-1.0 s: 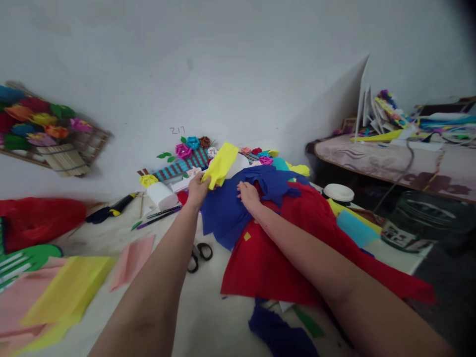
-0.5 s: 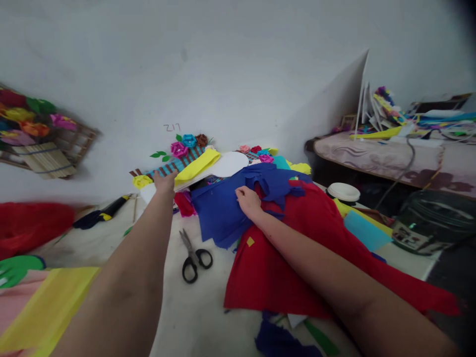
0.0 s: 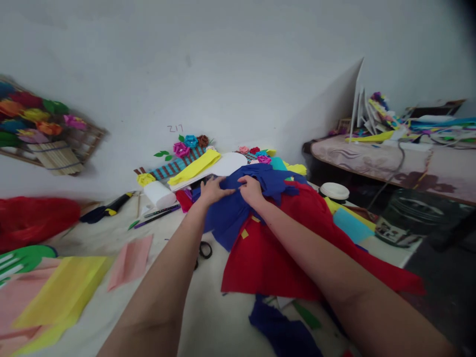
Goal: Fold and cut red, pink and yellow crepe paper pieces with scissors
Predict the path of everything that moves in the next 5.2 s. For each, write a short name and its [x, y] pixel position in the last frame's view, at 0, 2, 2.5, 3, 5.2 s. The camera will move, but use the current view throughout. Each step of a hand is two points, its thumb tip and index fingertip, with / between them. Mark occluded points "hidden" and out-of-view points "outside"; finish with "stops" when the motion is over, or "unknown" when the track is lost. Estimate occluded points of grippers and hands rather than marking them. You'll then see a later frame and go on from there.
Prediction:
dark blue crepe paper: [242, 196] [228, 171] [204, 163] [224, 173] [238, 188]
right hand: [244, 187]/[237, 181] [237, 158]/[234, 159] [246, 210]/[245, 204] [275, 189]/[274, 191] [239, 178]/[240, 177]

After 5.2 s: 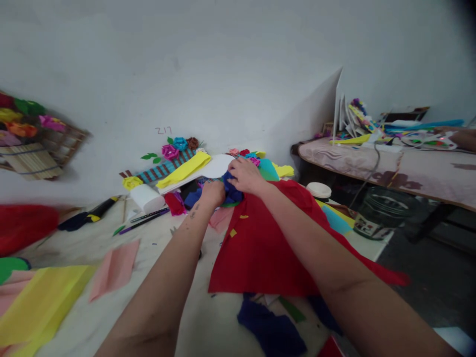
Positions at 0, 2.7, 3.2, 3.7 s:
dark blue crepe paper: [227, 190] [223, 179] [213, 184] [215, 206]
right hand: [228, 180]/[229, 179] [227, 181]/[223, 182] [222, 190]/[218, 187] [224, 196]/[212, 181]

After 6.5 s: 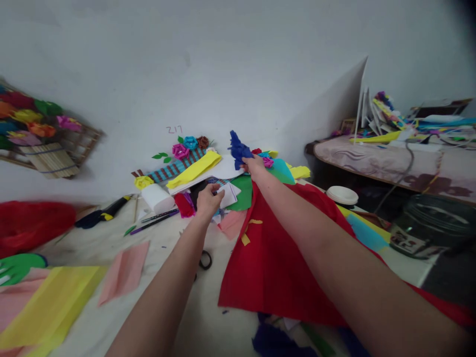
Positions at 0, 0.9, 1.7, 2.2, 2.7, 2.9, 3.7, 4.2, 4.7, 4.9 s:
small pink crepe paper piece: [232, 223] [232, 223] [232, 223] [236, 221] [235, 216] [232, 211] [233, 201] [226, 198] [181, 197] [185, 197]

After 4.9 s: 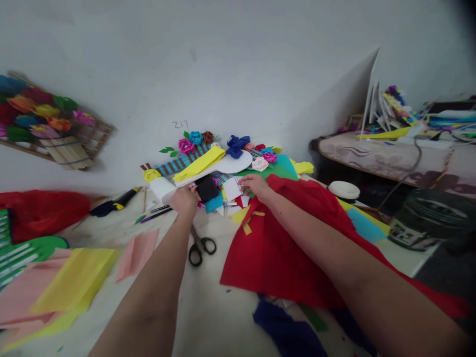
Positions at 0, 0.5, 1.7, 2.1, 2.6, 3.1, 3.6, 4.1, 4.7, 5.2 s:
large red crepe paper sheet: [286, 241] [286, 241] [282, 220] [277, 217] [270, 218] [263, 218] [261, 219] [249, 218] [252, 222] [256, 227]
small yellow paper strip: [249, 219] [249, 219] [249, 219] [249, 219] [239, 191] [254, 190] [298, 167] [296, 181] hidden hidden
left hand: [196, 188]/[191, 190] [197, 189]/[192, 188] [252, 191]/[247, 193] [239, 173]/[235, 175] [227, 174]/[225, 180] [217, 174]/[214, 179] [214, 174]/[206, 186] [200, 175]/[194, 186] [212, 181]/[204, 184] [217, 189]/[219, 188]
right hand: [241, 184]/[241, 183] [245, 188]/[243, 186] [269, 163]/[260, 158] [274, 158]/[266, 148] [239, 183]/[240, 175] [258, 181]/[255, 182] [299, 170]/[303, 165] [265, 190]/[262, 184] [227, 194]/[230, 185] [228, 196]/[232, 186]

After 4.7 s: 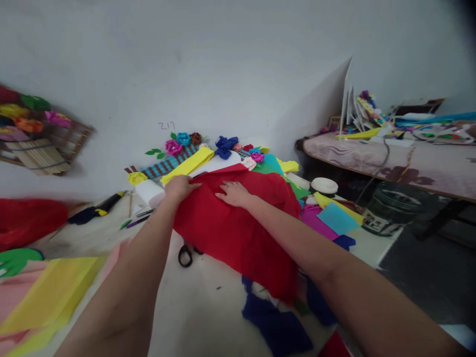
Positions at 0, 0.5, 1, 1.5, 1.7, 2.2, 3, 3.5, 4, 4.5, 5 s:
large red crepe paper sheet: [241, 220] [246, 225] [247, 227] [248, 228] [247, 228] [247, 227] [247, 226] [247, 226] [246, 225] [241, 224] [240, 223]
left hand: [201, 182]/[193, 186] [206, 190]/[208, 189] [218, 196]/[214, 192] [218, 197]/[210, 199] [219, 196]/[210, 197] [219, 194]/[209, 198] [218, 201]/[211, 203] [220, 199]/[212, 193] [218, 197]/[216, 200] [201, 183]/[200, 192] unknown
right hand: [216, 194]/[220, 186] [217, 196]/[222, 186] [230, 196]/[234, 184] [235, 179]/[233, 186] [231, 179]/[232, 183] [235, 179]/[234, 183] [237, 188]/[235, 178] [230, 178]/[233, 176] [224, 182]/[221, 182] [225, 181]/[219, 185] [224, 182]/[219, 186]

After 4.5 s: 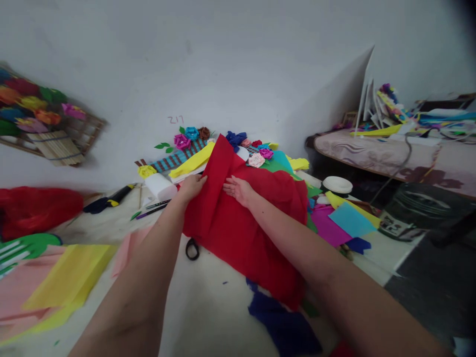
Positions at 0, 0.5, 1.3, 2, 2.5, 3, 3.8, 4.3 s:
right hand: [232, 177]/[226, 181] [232, 178]/[226, 181] [230, 175]/[231, 171] unknown

